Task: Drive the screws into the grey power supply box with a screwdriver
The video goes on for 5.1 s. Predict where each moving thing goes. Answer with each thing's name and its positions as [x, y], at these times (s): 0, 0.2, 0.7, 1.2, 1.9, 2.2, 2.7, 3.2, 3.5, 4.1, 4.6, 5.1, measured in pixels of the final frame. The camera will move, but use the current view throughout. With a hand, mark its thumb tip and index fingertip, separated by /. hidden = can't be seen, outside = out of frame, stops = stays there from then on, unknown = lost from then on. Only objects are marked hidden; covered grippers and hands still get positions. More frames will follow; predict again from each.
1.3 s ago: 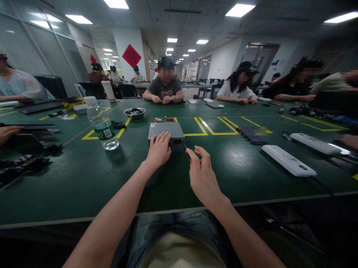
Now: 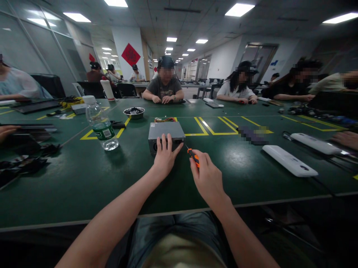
orange and black screwdriver: [192, 153] [190, 154] [197, 154] [187, 155] [186, 156] [186, 156] [186, 155] [179, 156] [182, 151] [183, 154] stops
left hand: [174, 155]/[183, 143] [175, 154]/[183, 142] [174, 153]/[183, 142] [168, 144]/[172, 134] stops
right hand: [194, 161]/[193, 153] [189, 161]/[192, 157] [198, 164]/[199, 156] [191, 165]/[189, 158] [189, 165]/[187, 159] [189, 165]/[188, 158] [188, 164]/[187, 158] [182, 167]/[179, 157] [183, 159]/[183, 153] [184, 164]/[182, 157] stops

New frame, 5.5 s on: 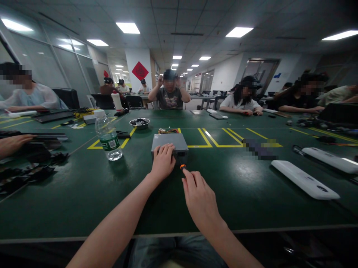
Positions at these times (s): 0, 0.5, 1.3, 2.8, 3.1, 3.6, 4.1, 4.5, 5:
orange and black screwdriver: [183, 169] [183, 169] [182, 171] [185, 168] [182, 170] [186, 170] [195, 172] [196, 171] [197, 168]
right hand: [186, 180]/[184, 171] [185, 180]/[184, 170] [185, 183]/[183, 172] [184, 178]/[184, 171] [182, 181]/[179, 172] [187, 181]/[186, 172] [197, 183]/[194, 174] [199, 183]/[195, 174] [200, 178]/[198, 169]

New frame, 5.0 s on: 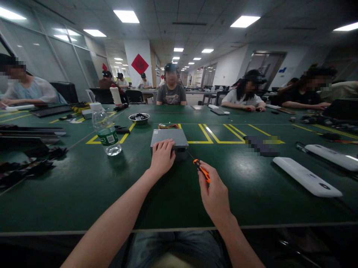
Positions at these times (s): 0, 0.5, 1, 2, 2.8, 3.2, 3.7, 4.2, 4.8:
orange and black screwdriver: [198, 165] [193, 165] [195, 164] [194, 160] [199, 157] [198, 157] [195, 154] [198, 160] [196, 167]
right hand: [200, 175]/[199, 165] [195, 175]/[193, 165] [198, 176]/[197, 163] [199, 171]/[192, 165] [204, 168]/[197, 164] [201, 170]/[199, 167] [198, 165]/[196, 156] [200, 165]/[200, 161] [197, 166]/[198, 169]

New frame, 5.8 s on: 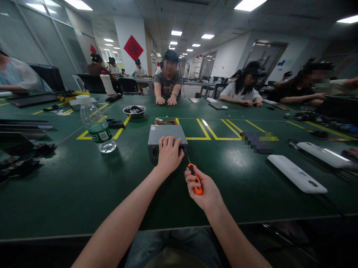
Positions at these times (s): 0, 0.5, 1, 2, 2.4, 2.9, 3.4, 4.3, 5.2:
orange and black screwdriver: [192, 170] [192, 170] [194, 170] [193, 169] [197, 166] [196, 165] [195, 168] [194, 170] [183, 172]
left hand: [181, 149]/[181, 140] [182, 148]/[182, 141] [182, 148]/[182, 141] [182, 147]/[182, 140] [182, 147]/[182, 141] [182, 147]/[182, 141] [182, 148]/[182, 141] [182, 148]/[183, 141] [168, 149]/[173, 141]
right hand: [193, 168]/[190, 168] [193, 168]/[191, 167] [194, 168]/[191, 167] [193, 173]/[195, 166] [199, 175]/[195, 165] [197, 173]/[196, 169] [196, 176]/[193, 170] [194, 169]/[196, 169] [185, 174]/[185, 175]

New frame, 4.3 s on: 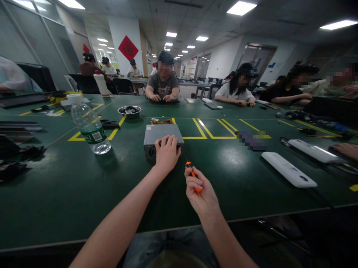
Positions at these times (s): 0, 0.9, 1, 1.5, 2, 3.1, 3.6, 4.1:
orange and black screwdriver: [190, 168] [179, 171] [180, 171] [179, 169] [180, 169] [178, 173] stops
left hand: [178, 147]/[179, 141] [164, 149]/[169, 140] [164, 149]/[169, 140] [164, 149]/[169, 140] [164, 150]/[169, 140] [162, 153]/[168, 144] [165, 151]/[169, 145] [167, 151]/[169, 145]
right hand: [191, 168]/[192, 168] [182, 173]/[182, 174] [182, 172]/[181, 172] [181, 171]/[180, 171] [184, 171]/[183, 170] [179, 173]/[178, 173] [176, 171]/[172, 173] [177, 170]/[174, 172]

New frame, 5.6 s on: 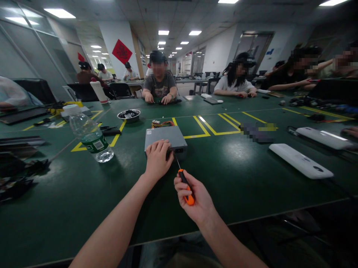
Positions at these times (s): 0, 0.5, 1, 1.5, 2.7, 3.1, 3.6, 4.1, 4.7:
orange and black screwdriver: [182, 175] [185, 176] [194, 175] [194, 173] [196, 173] [194, 174] [196, 173] [195, 174] [191, 175]
left hand: [172, 152]/[172, 147] [171, 152]/[171, 147] [171, 152]/[172, 146] [171, 152]/[171, 146] [171, 152]/[171, 147] [171, 152]/[171, 146] [170, 152]/[171, 146] [171, 153]/[171, 146] [181, 158]/[183, 144]
right hand: [183, 173]/[181, 174] [186, 173]/[182, 174] [194, 173]/[190, 174] [195, 171]/[192, 171] [197, 173]/[197, 172] [196, 172]/[191, 171] [198, 173]/[193, 171] [197, 174]/[191, 173] [194, 175]/[189, 174]

